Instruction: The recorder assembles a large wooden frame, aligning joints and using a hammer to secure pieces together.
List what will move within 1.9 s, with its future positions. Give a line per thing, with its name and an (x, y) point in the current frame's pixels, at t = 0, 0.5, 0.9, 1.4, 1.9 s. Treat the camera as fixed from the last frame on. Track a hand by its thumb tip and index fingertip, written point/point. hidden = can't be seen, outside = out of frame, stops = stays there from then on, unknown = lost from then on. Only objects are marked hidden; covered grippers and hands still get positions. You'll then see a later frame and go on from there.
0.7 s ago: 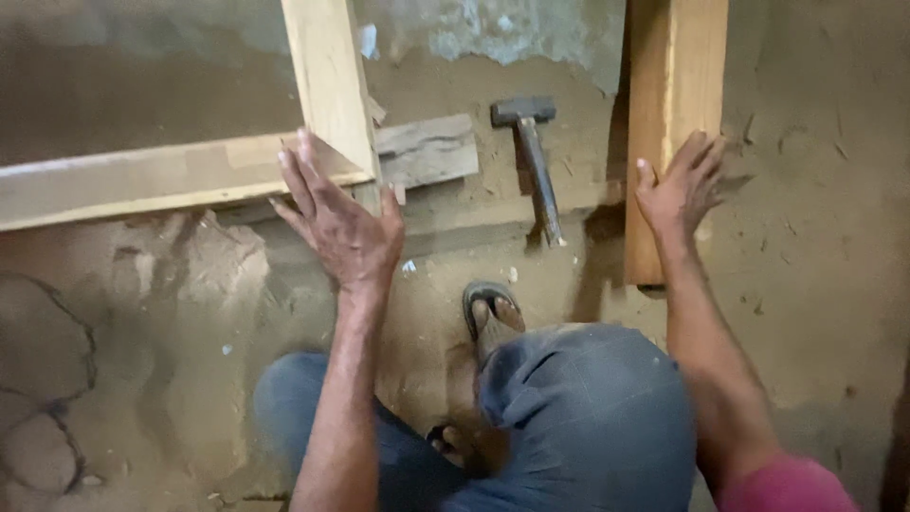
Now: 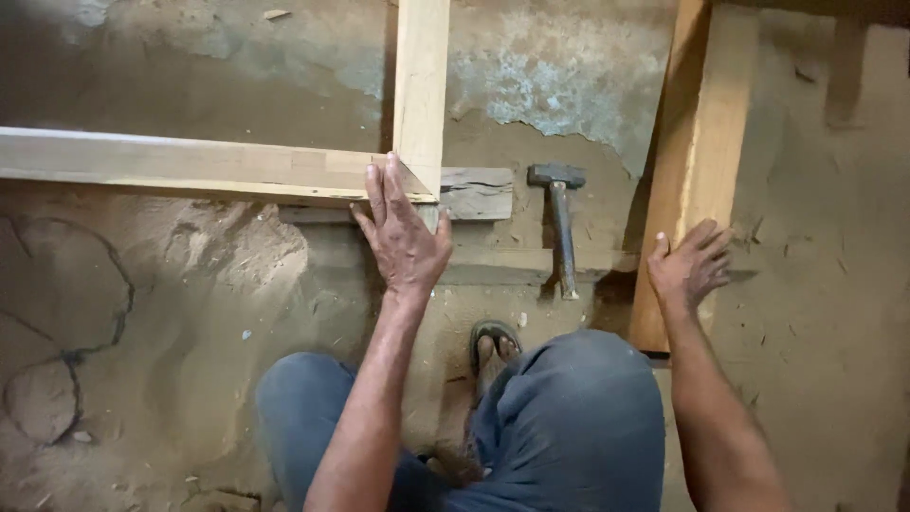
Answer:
left hand: (445, 211)/(386, 165) (447, 214)/(385, 166) (445, 213)/(390, 168) (447, 220)/(382, 172) (466, 217)/(401, 172)
right hand: (663, 238)/(718, 221) (666, 238)/(721, 221) (674, 241)/(730, 232) (684, 234)/(727, 225) (684, 240)/(737, 232)

